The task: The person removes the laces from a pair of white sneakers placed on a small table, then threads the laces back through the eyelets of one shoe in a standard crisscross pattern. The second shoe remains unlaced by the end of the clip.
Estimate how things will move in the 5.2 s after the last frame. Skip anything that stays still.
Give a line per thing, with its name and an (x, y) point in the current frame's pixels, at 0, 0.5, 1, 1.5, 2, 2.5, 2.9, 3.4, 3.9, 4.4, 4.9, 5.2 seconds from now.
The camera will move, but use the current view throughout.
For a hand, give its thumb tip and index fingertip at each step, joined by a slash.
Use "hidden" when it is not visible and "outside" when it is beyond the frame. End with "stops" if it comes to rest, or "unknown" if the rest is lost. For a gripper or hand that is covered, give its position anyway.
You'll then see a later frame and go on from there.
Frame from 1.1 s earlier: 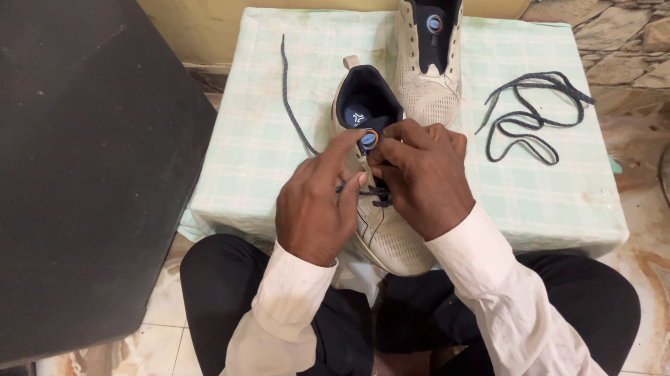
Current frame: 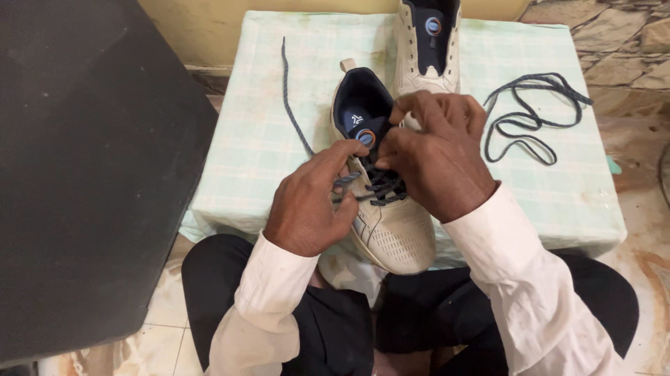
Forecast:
dark blue shoelace: (381, 178) (385, 166) (385, 164) (385, 163) (385, 159) (402, 147) (398, 109) (395, 113) (399, 128) (413, 173) (393, 187) (396, 180)
left hand: (350, 195)/(361, 144) (337, 176)/(360, 149) (343, 173)/(360, 149) (350, 178)/(360, 155) (350, 176)/(360, 155) (386, 160)/(390, 127) (384, 114)/(386, 110) (365, 114)/(360, 79) (372, 130)/(377, 122) (438, 195)/(453, 142) (417, 188)/(417, 173) (396, 166)/(396, 161)
right hand: (386, 160)/(392, 153) (454, 110)/(463, 92) (413, 118)/(422, 121) (411, 115)/(424, 114) (430, 102)/(445, 110) (446, 112)/(453, 104) (464, 126)/(464, 116) (494, 144)/(491, 134) (479, 157)/(473, 147) (448, 172)/(449, 153) (441, 186)/(440, 173) (435, 173)/(436, 160)

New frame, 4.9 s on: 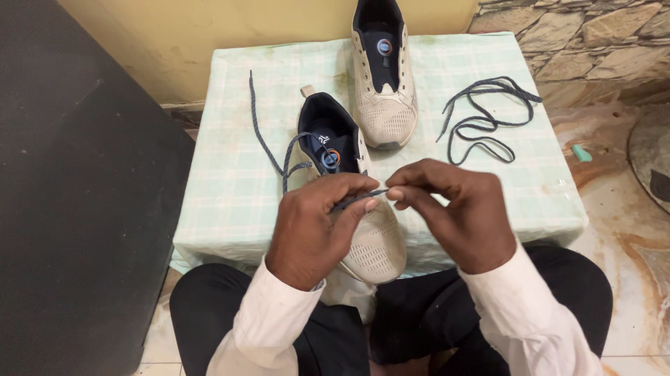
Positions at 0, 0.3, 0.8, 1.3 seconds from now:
dark blue shoelace: (351, 200) (353, 192) (351, 187) (356, 187)
left hand: (371, 198)/(370, 184) (351, 180)/(351, 174) (344, 168)/(343, 163) (353, 167)/(356, 162)
right hand: (396, 193)/(394, 182) (390, 181)/(390, 169) (358, 170)/(374, 150) (366, 169)/(373, 150)

